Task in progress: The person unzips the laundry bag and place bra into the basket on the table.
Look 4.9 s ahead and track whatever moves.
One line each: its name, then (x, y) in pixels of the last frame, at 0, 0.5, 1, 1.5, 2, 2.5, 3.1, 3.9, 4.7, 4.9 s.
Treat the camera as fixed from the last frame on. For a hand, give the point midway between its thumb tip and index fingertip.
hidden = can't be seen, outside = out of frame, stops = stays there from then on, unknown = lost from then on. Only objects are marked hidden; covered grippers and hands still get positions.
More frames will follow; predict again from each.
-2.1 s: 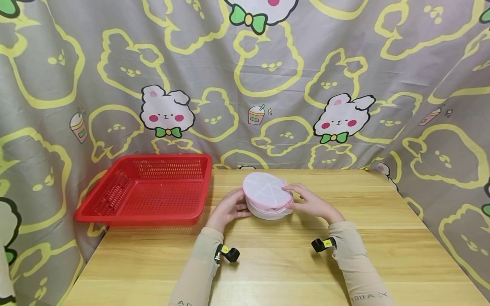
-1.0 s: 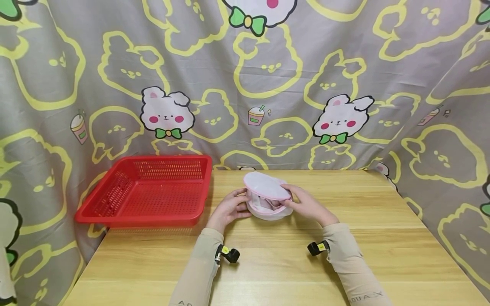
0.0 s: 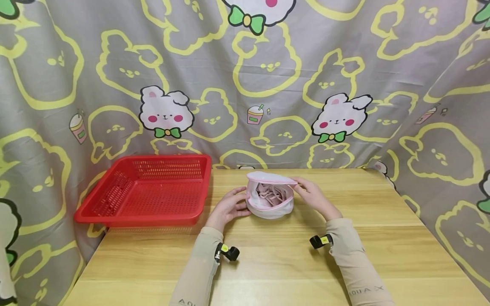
right hand: (291, 182) (296, 170) (301, 159) (303, 165) (303, 177) (302, 183) (306, 185) (303, 189) (298, 196) (297, 196)

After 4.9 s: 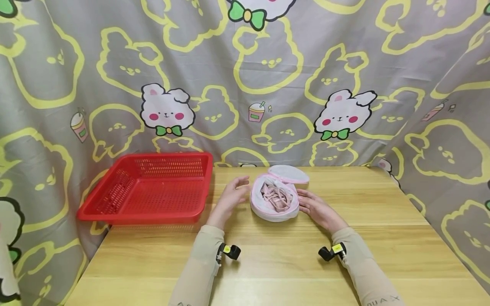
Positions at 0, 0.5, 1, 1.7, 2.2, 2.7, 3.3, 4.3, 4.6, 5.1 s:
left hand: (251, 182) (265, 186) (268, 193) (268, 190) (281, 198) (273, 205) (274, 202) (264, 188) (257, 186) (259, 187)
right hand: (299, 195) (298, 196) (296, 202) (296, 205) stops

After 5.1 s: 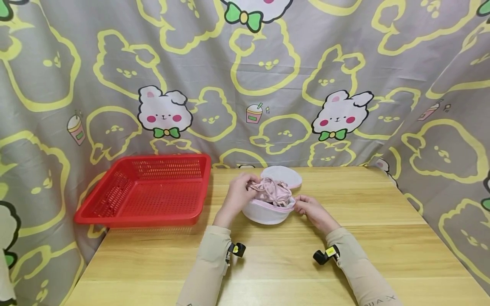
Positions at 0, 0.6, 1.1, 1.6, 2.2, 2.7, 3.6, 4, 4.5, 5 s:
pink satin bra: (270, 191) (272, 185) (271, 180) (268, 179) (270, 196) (276, 209) (270, 191) (265, 185) (258, 178) (251, 174)
left hand: (257, 188) (256, 182) (254, 178) (247, 175) (261, 185) (274, 205) (257, 190) (246, 178) (235, 169) (225, 164)
right hand: (295, 207) (295, 205) (297, 203) (300, 201) (299, 201) (299, 202) (299, 201) (298, 201) (301, 200) (304, 199)

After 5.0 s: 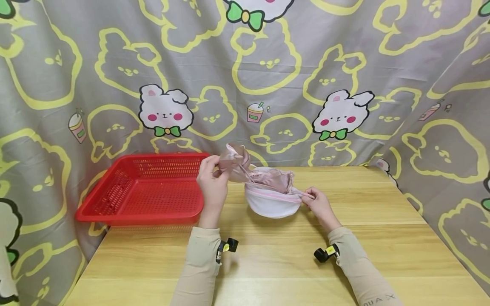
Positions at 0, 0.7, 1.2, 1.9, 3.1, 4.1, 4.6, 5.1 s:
round white mesh laundry bag with pink trim: (273, 201) (272, 210) stops
pink satin bra: (252, 173) (268, 184) (270, 177) (274, 183) (271, 189) (276, 203) (277, 204) (271, 197)
left hand: (226, 163) (251, 174) (258, 162) (270, 166) (265, 175) (266, 208) (262, 212) (260, 196)

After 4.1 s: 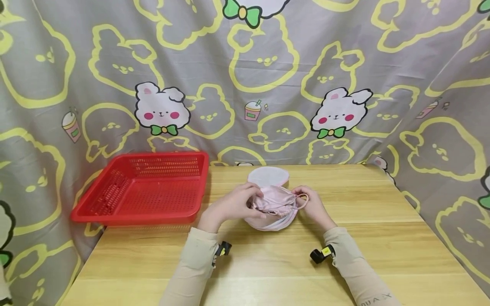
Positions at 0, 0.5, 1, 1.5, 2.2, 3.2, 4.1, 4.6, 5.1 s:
pink satin bra: (274, 202) (275, 203) (269, 196) (264, 185) (256, 158) (246, 129) (220, 93) (168, 80) (130, 95)
left hand: (264, 208) (260, 211) (258, 195) (250, 175) (239, 146) (224, 112) (188, 78) (129, 63) (90, 75)

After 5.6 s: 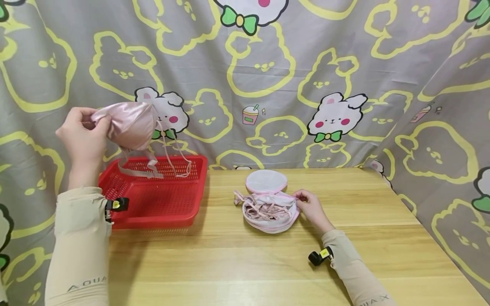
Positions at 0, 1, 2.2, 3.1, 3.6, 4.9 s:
pink satin bra: (130, 125) (155, 168) (157, 190) stops
left hand: (99, 112) (135, 158) (129, 171) (167, 157) (191, 156) (260, 194)

